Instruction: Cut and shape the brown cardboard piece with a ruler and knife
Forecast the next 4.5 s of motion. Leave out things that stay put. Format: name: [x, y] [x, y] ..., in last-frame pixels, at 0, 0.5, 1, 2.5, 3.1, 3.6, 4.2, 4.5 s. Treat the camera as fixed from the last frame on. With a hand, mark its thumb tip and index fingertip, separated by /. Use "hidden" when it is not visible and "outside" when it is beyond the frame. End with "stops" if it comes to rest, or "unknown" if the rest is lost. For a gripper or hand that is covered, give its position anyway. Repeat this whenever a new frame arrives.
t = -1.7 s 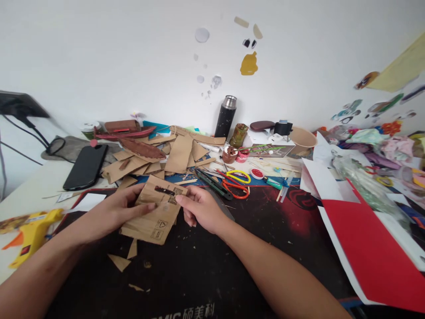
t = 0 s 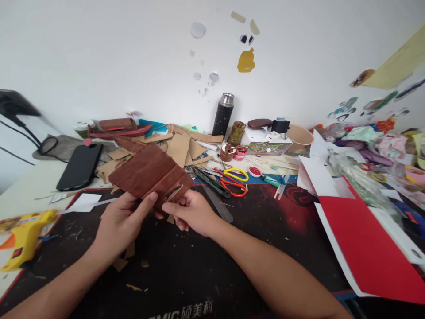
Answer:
brown cardboard piece with slot: [151, 176] [151, 176] [144, 173] [151, 176] [139, 172] [139, 171] [133, 170] [132, 167]
dark green utility knife: [211, 182] [211, 182] [211, 182] [211, 182] [211, 182] [205, 178] [189, 182] [177, 193]
left hand: [158, 191]/[154, 194] [162, 192]/[156, 197] [155, 184]/[152, 192] [162, 188]/[153, 197] [152, 182]/[145, 196] [150, 182]/[145, 195] [143, 180]/[141, 190] [141, 180]/[139, 190]
right hand: [158, 204]/[169, 203] [169, 191]/[176, 200] [181, 183]/[181, 189] [171, 200]/[168, 187] [182, 186]/[182, 178] [206, 180]/[213, 177] [189, 187]/[201, 187] [179, 196]/[192, 191]

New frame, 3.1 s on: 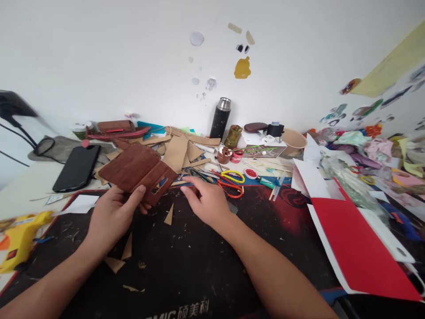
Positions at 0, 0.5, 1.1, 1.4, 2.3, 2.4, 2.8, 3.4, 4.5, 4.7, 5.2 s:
brown cardboard piece with slot: [138, 173] [138, 172] [133, 171] [131, 168] [138, 170] [139, 170] [143, 172] [148, 172] [153, 172] stops
dark green utility knife: [203, 177] [203, 179] [190, 183] [180, 193] [177, 194] [178, 192] [179, 192] [177, 196] stops
left hand: [151, 183]/[143, 197] [149, 184]/[143, 196] [142, 181]/[140, 191] [139, 181]/[138, 191] [142, 186]/[142, 187] [143, 186]/[142, 186] [146, 187]/[144, 187] [145, 187]/[141, 191] [148, 186]/[146, 192] stops
right hand: [180, 187]/[180, 179] [203, 182]/[210, 179] [187, 189]/[198, 188] [177, 197]/[189, 192] [178, 199]/[182, 194] [179, 198]/[182, 192] [178, 199]/[181, 193] [176, 202]/[179, 196] stops

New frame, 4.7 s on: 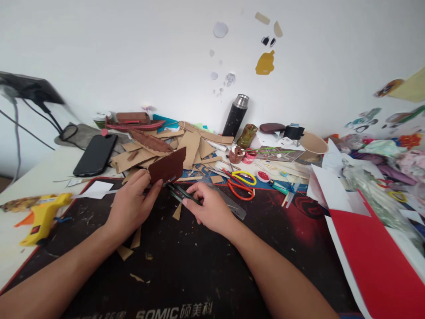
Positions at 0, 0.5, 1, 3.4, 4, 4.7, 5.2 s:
brown cardboard piece with slot: [167, 167] [167, 167] [165, 166] hidden [166, 174] [176, 181] [176, 182]
dark green utility knife: [185, 194] [185, 193] [184, 193] [196, 178] [198, 202] hidden hidden
right hand: [182, 200]/[186, 195] [183, 200]/[188, 194] [183, 200]/[187, 194] [197, 185]/[199, 179] [192, 188]/[193, 186] [180, 197]/[184, 199] [181, 197]/[183, 198]

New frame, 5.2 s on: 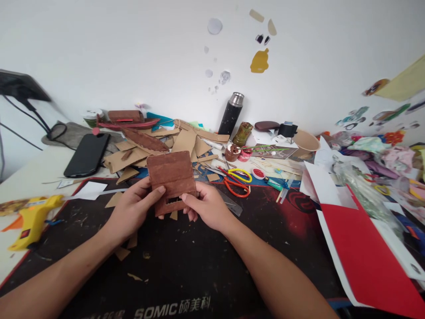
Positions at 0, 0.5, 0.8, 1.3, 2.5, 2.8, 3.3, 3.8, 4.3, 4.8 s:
brown cardboard piece with slot: [172, 181] [173, 179] [183, 170] [174, 171] [168, 171] [168, 172] [166, 176] [169, 171] [180, 167] [183, 169]
left hand: [167, 187]/[170, 180] [167, 187]/[171, 179] [176, 196]/[175, 197] [175, 192]/[171, 197] [172, 188]/[171, 194] [176, 189]/[167, 196] [176, 195]/[167, 192] [170, 187]/[166, 195] [171, 190]/[166, 187] [174, 194]/[165, 182]
right hand: [178, 195]/[180, 197] [176, 194]/[182, 196] [184, 185]/[189, 188] [179, 191]/[180, 193] [177, 194]/[185, 205] [176, 197]/[185, 209] [172, 202]/[185, 213] [174, 198]/[180, 209] [184, 185]/[186, 195] [180, 193]/[180, 193]

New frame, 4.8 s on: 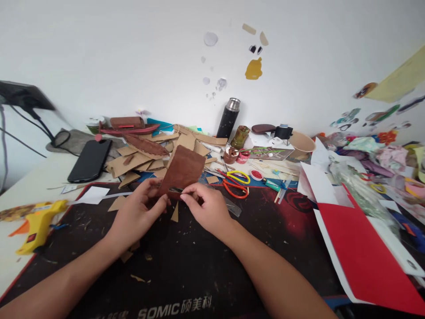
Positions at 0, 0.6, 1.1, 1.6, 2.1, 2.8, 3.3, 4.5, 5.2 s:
brown cardboard piece with slot: [183, 172] [189, 179] [190, 180] [189, 178] [189, 177] [186, 176] [172, 166] [184, 173] [178, 176]
left hand: [175, 196]/[166, 185] [177, 204]/[175, 185] [179, 208]/[177, 187] [178, 204]/[175, 187] [177, 202]/[174, 187] [178, 199]/[170, 186] [165, 185]/[155, 180] [173, 194]/[171, 193] [172, 191]/[165, 196]
right hand: [180, 195]/[181, 195] [178, 200]/[176, 198] [179, 202]/[178, 202] [179, 201]/[179, 203] [177, 202]/[177, 203] [178, 202]/[172, 196] [192, 178]/[194, 182] [193, 177]/[198, 189] [186, 189]/[193, 198]

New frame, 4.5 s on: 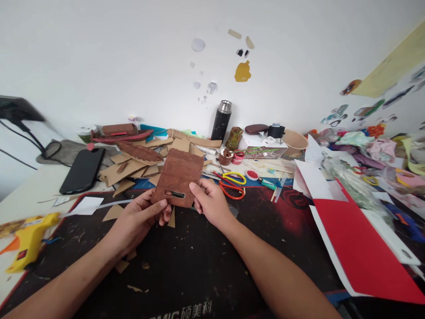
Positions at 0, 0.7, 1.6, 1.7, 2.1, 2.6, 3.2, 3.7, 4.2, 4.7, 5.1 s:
brown cardboard piece with slot: [179, 178] [173, 181] [167, 183] [167, 183] [165, 185] [168, 181] [171, 180] [174, 180] stops
right hand: [187, 182]/[193, 193] [181, 194]/[188, 202] [176, 199]/[181, 204] [176, 199]/[181, 204] [175, 200]/[181, 205] [178, 197]/[187, 204] [179, 195]/[187, 203] [181, 192]/[183, 198] [182, 189]/[190, 199] stops

